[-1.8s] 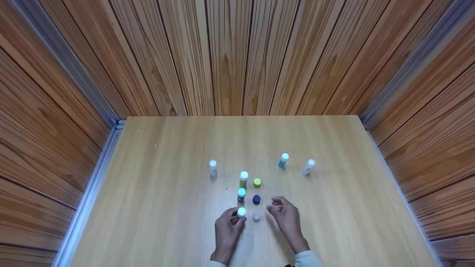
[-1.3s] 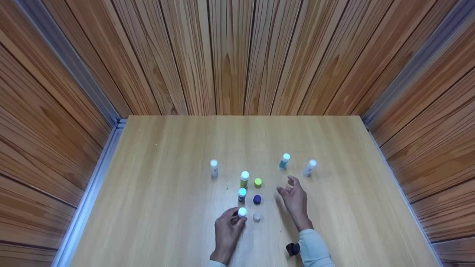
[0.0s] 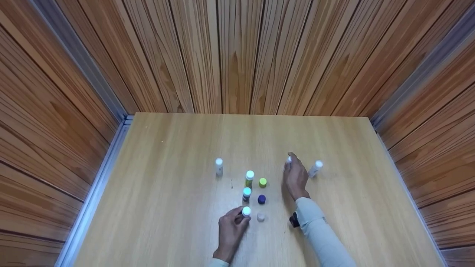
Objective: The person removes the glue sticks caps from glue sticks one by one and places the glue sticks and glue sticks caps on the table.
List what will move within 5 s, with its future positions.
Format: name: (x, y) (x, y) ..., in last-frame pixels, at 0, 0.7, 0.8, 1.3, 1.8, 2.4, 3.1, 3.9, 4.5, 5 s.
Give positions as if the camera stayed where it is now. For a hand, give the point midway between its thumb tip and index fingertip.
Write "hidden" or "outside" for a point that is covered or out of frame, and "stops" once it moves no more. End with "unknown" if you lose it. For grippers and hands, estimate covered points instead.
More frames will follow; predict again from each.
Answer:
blue glue stick: (288, 164) (288, 175) (288, 178) (287, 192) (283, 198) (283, 206) (281, 215) (275, 224) (268, 229) (258, 234)
white glue stick cap: (289, 159) (290, 170) (290, 173) (290, 186) (290, 193) (290, 201) (290, 208) (283, 216) (275, 222) (265, 229)
left hand: (252, 212) (251, 212) (251, 212) (251, 213) (252, 212) (252, 214) (273, 225) (282, 219) (275, 227) (266, 231)
right hand: (292, 158) (293, 169) (292, 172) (292, 184) (291, 191) (290, 199) (290, 207) (284, 213) (274, 218) (265, 225)

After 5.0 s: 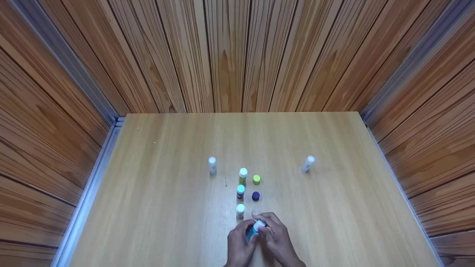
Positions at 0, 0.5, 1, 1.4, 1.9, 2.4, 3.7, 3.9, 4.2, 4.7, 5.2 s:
blue glue stick: (252, 231) (249, 231) (243, 232) (241, 231) (241, 229) stops
left hand: (261, 227) (257, 227) (249, 230) (247, 230) (246, 226) (246, 225) (245, 226) (244, 228) (236, 227) (220, 207) (211, 180)

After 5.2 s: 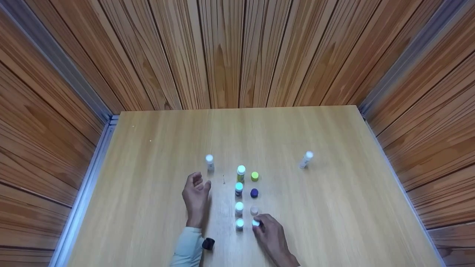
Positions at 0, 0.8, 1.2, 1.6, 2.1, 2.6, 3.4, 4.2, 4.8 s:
white glue stick: (210, 165) (210, 165) (210, 165) (210, 164) (209, 166) (213, 173) (220, 180) (225, 174) (233, 170)
translucent glue stick cap: (209, 158) (209, 158) (210, 158) (209, 158) (209, 161) (214, 168) (221, 175) (231, 171) (240, 170)
left hand: (208, 178) (211, 165) (213, 162) (215, 162) (216, 165) (222, 174) (227, 180) (230, 174) (237, 170)
right hand: (258, 222) (258, 222) (258, 223) (258, 222) (257, 222) (257, 221) (268, 203) (255, 172) (249, 168)

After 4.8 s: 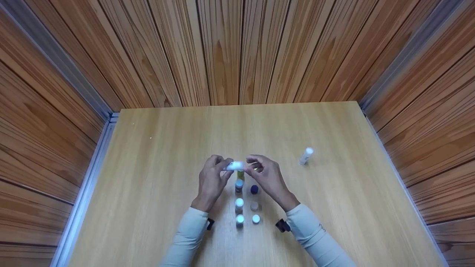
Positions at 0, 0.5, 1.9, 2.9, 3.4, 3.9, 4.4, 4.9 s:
white glue stick: (232, 166) (236, 166) (225, 173) (224, 179) stops
translucent glue stick cap: (240, 165) (244, 165) (259, 167) (262, 176) stops
left hand: (237, 166) (239, 166) (232, 172) (230, 178) stops
right hand: (249, 164) (245, 166) (261, 167) (264, 176) stops

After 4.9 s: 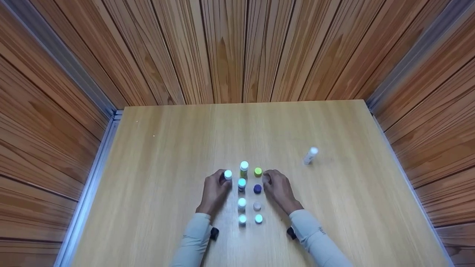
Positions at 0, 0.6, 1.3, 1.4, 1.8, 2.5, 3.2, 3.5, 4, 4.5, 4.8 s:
white glue stick: (310, 156) (310, 156) (310, 156) (310, 156) (310, 156) (310, 156) (310, 156) (309, 156) (310, 157) (298, 155) (285, 159)
translucent glue stick cap: (314, 151) (314, 151) (314, 151) (314, 151) (314, 151) (314, 151) (313, 151) (313, 151) (316, 152) (300, 149) (286, 153)
right hand: (268, 178) (272, 175) (286, 170) (288, 169) (302, 166) (317, 161) (313, 157) (312, 156) (312, 157) (299, 157) (287, 160)

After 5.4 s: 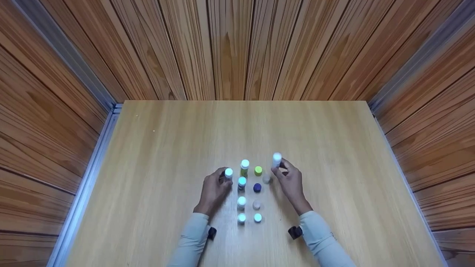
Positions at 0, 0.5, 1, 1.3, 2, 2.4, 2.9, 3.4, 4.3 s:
white glue stick: (275, 163) (272, 165) (269, 166) (266, 165) (259, 166) (256, 167) (254, 170) (254, 168) (267, 169)
translucent glue stick cap: (277, 156) (274, 158) (269, 159) (261, 158) (250, 162) (246, 164) (243, 166) (237, 165) (227, 171)
left hand: (233, 175) (228, 172) (231, 162) (235, 158) (245, 161) (248, 164) (248, 167) (244, 165) (235, 170)
right hand: (277, 163) (275, 165) (271, 166) (268, 166) (261, 168) (259, 168) (255, 171) (258, 169) (270, 171)

